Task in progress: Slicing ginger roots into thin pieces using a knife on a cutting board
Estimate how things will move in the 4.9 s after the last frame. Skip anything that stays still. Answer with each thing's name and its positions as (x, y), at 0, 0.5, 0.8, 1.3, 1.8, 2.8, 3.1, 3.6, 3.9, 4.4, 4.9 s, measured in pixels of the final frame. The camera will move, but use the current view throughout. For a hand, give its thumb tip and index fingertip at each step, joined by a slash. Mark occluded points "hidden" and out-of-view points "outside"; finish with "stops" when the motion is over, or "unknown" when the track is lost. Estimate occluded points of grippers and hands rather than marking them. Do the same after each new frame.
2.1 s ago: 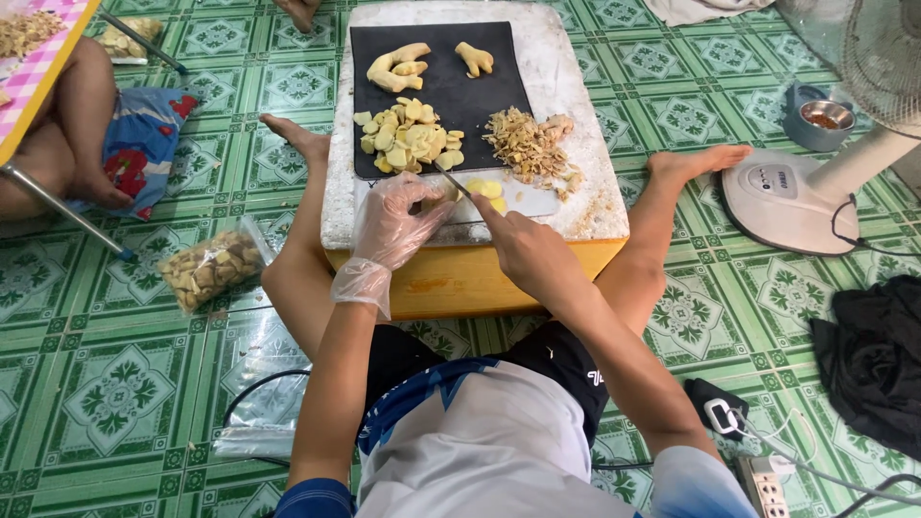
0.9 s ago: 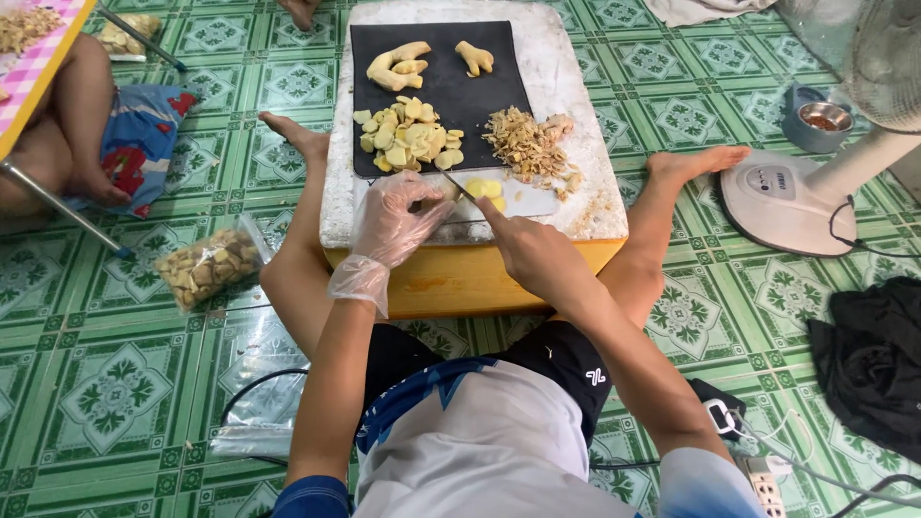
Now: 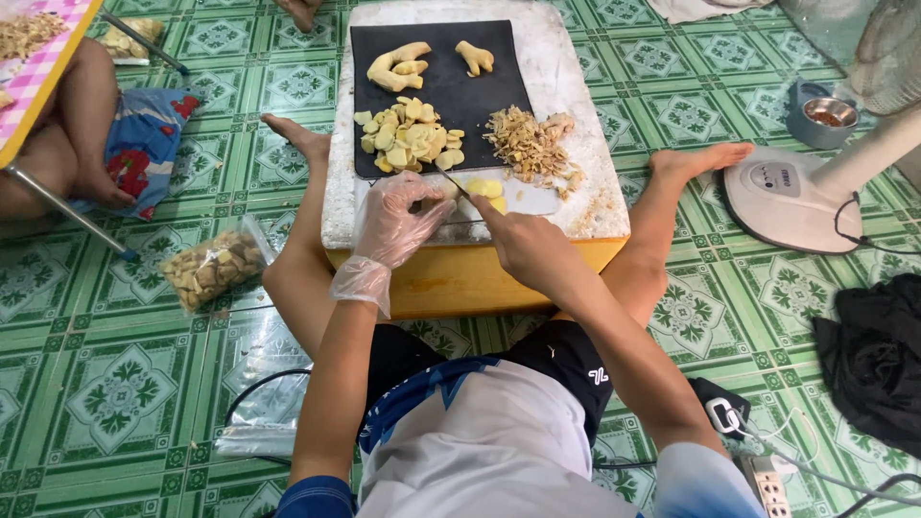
yellow-handled knife: (469, 197) (473, 204) (483, 206) (499, 257) (504, 266) (470, 233) stops
left hand: (452, 203)/(442, 199) (453, 203)/(443, 200) (447, 200)/(446, 188) (450, 204)/(451, 189) (451, 202)/(451, 187) (451, 198)/(449, 184) stops
right hand: (496, 229)/(479, 200) (500, 234)/(483, 206) (508, 239)/(493, 209) (525, 283)/(495, 252) (503, 307)/(498, 261) (469, 254)/(457, 247) (464, 254)/(452, 248) (474, 256)/(461, 253) (471, 252)/(459, 249) stops

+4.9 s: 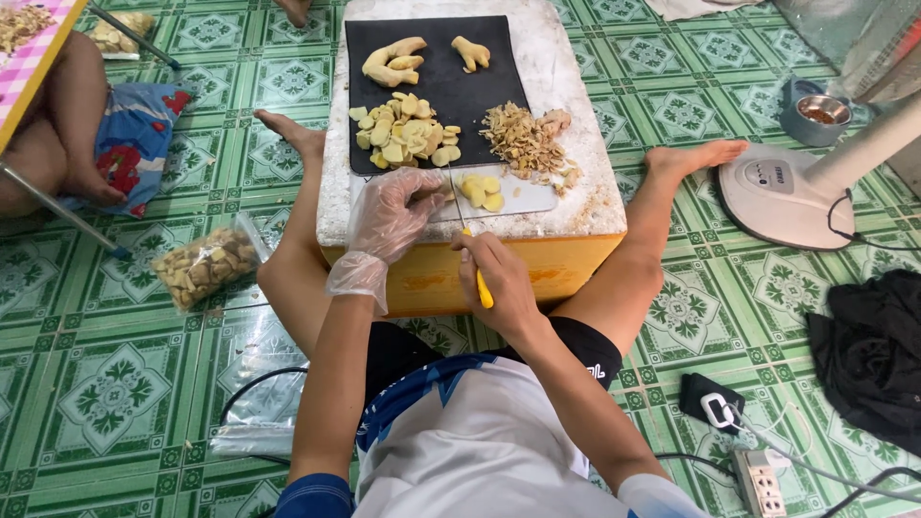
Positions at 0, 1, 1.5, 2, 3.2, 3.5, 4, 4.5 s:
yellow-handled knife: (466, 232) (462, 225) (463, 221) (463, 221) (464, 225) (466, 211) (464, 222) (467, 225)
right hand: (465, 250)/(449, 244) (459, 240)/(445, 233) (458, 233)/(444, 226) (459, 234)/(445, 228) (458, 239)/(446, 233) (460, 223)/(449, 217) (461, 236)/(449, 227) (464, 237)/(451, 231)

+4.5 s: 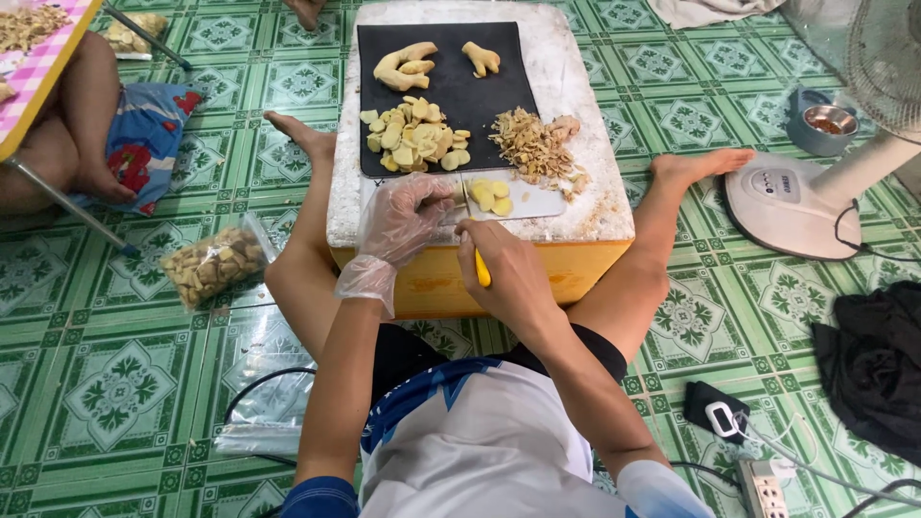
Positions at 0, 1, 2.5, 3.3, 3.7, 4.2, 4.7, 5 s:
yellow-handled knife: (472, 226) (477, 233) (510, 225) (530, 223) (512, 232) (520, 227) (533, 214) (532, 213)
short peeled ginger piece with a cut end: (443, 197) (444, 196) (443, 195) (443, 194) (443, 194) (445, 194) (460, 188) (469, 184)
left hand: (448, 202)/(458, 188) (447, 203)/(454, 193) (449, 202)/(452, 189) (454, 205)/(449, 185) (453, 206)/(448, 190) (455, 203)/(453, 189) (477, 203)/(484, 203) (476, 208)/(502, 185)
right hand: (469, 237)/(456, 231) (473, 249)/(460, 238) (529, 226)/(512, 224) (565, 225)/(537, 218) (527, 242)/(517, 226) (560, 231)/(532, 221) (572, 217)/(541, 202) (572, 218)/(539, 204)

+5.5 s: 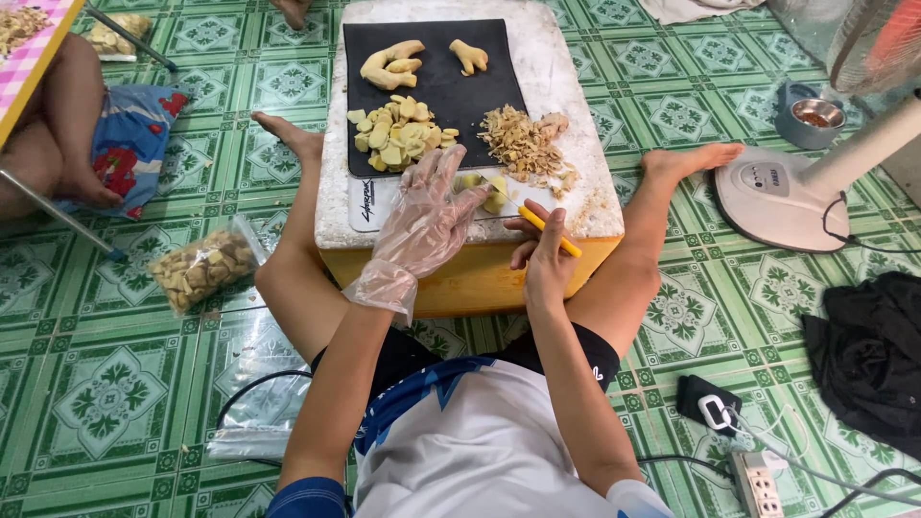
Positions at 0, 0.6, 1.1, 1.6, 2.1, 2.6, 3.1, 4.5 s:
yellow-handled knife: (524, 211) (525, 212) (548, 207) (472, 233) (475, 233) (467, 244) (483, 242) (491, 214)
left hand: (465, 214)/(490, 190) (464, 211)/(493, 184) (470, 194)/(478, 171) (403, 199)/(395, 129) (374, 220)/(379, 140) (401, 223)/(405, 146) (448, 255)/(439, 167) (414, 257)/(468, 192)
right hand: (566, 213)/(530, 200) (571, 214)/(531, 201) (574, 225)/(556, 197) (429, 293)/(446, 269) (437, 276)/(443, 253) (443, 275)/(441, 268) (446, 272)/(450, 260) (474, 232)/(476, 213)

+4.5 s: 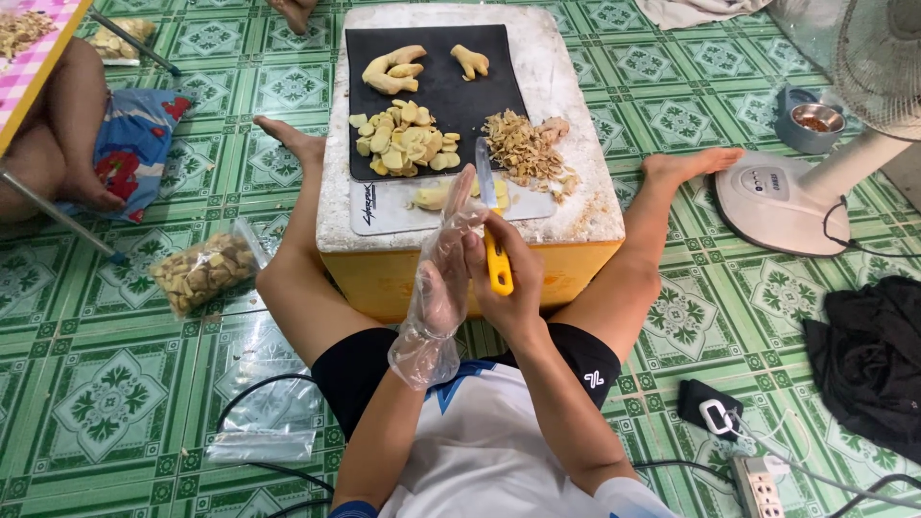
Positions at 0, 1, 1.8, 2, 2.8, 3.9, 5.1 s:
yellow-handled knife: (492, 216) (495, 219) (485, 247) (474, 249) (465, 262) (468, 267) (434, 290)
left hand: (414, 259)/(469, 193) (429, 267)/(482, 195) (382, 238)/(423, 161) (422, 239)/(428, 190) (372, 240)/(422, 156) (331, 216)/(408, 149) (371, 163)/(331, 125)
right hand: (474, 233)/(477, 214) (478, 234)/(474, 232) (449, 282)/(452, 257) (451, 271)/(446, 258) (439, 287)/(436, 273) (448, 291)/(446, 277) (419, 342)/(412, 338)

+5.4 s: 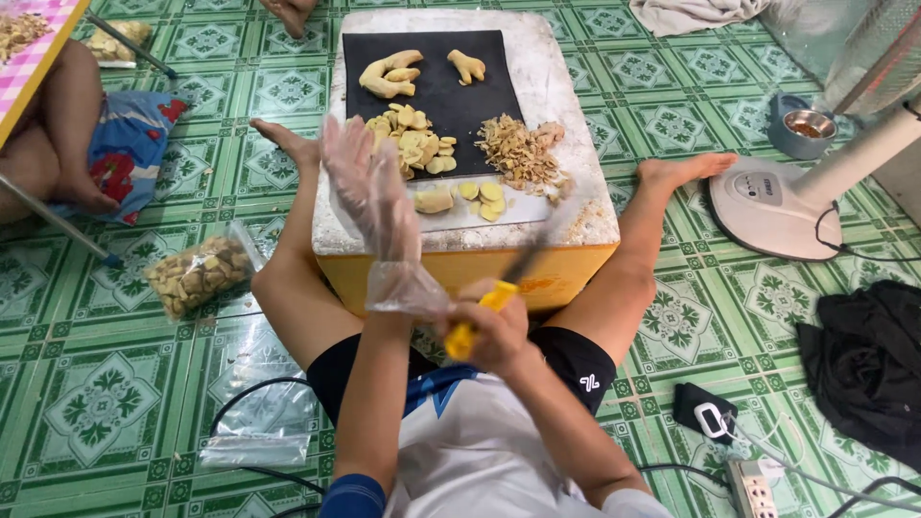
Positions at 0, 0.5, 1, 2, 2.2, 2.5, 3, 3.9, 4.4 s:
yellow-handled knife: (504, 288) (419, 259) (485, 289) (484, 256) (489, 257) (473, 251) (470, 249) (464, 245) (462, 245)
left hand: (398, 138)/(327, 117) (447, 143)/(394, 99) (440, 180)/(431, 158) (448, 219)/(438, 191) (441, 216)/(436, 187) (441, 211)/(436, 197) (437, 210)/(434, 196) stops
right hand: (438, 323)/(445, 309) (389, 302)/(399, 306) (459, 362)/(461, 342) (482, 272)/(477, 256) (494, 265)/(482, 256) (476, 266)/(467, 242) (471, 265)/(463, 238) (462, 257)/(455, 231) (462, 258)/(453, 230)

